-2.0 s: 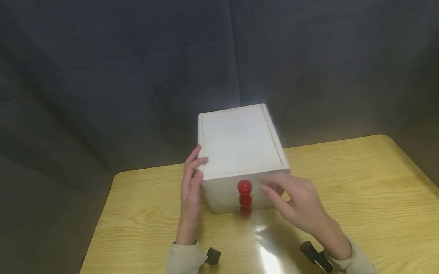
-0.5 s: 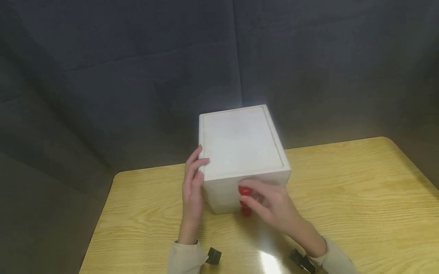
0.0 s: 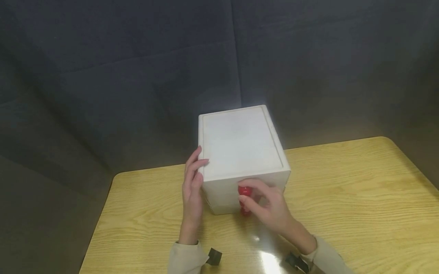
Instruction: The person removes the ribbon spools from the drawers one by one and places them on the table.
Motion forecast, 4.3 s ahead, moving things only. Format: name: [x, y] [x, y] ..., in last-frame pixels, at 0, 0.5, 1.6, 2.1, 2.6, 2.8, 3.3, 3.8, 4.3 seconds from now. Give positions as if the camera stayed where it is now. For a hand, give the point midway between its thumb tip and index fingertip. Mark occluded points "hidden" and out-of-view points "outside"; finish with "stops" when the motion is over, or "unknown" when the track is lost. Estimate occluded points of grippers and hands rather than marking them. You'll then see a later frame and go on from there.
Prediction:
white plastic drawer with red knob: [246, 183] [246, 183] [246, 185] [246, 186] [246, 189] [246, 190] [247, 195] [249, 199] [250, 203]
right hand: [239, 189] [239, 189] [238, 190] [238, 191] [239, 197] [239, 197] [240, 210] [243, 220] [247, 231]

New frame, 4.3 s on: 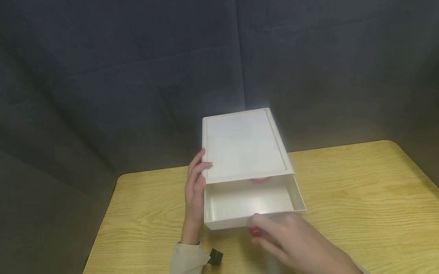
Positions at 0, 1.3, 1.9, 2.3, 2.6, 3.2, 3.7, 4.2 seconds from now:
white plastic drawer with red knob: [254, 205] [254, 212] [254, 212] [254, 218] stops
pink ribbon spool: [259, 180] [259, 180] [259, 180] [259, 180] [259, 180] [259, 180] [260, 190] [260, 193]
right hand: [251, 233] [274, 217] [272, 216] [273, 233] [263, 216] [259, 207] [257, 193] [255, 197]

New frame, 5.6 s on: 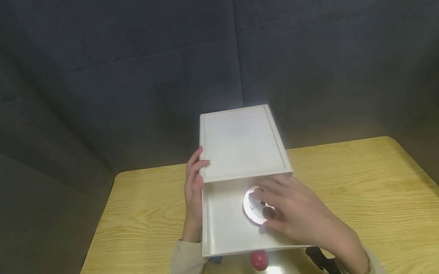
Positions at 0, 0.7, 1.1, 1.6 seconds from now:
pink ribbon spool: [261, 205] [261, 207] [261, 204] [276, 199]
right hand: [255, 209] [256, 210] [255, 205] [267, 200]

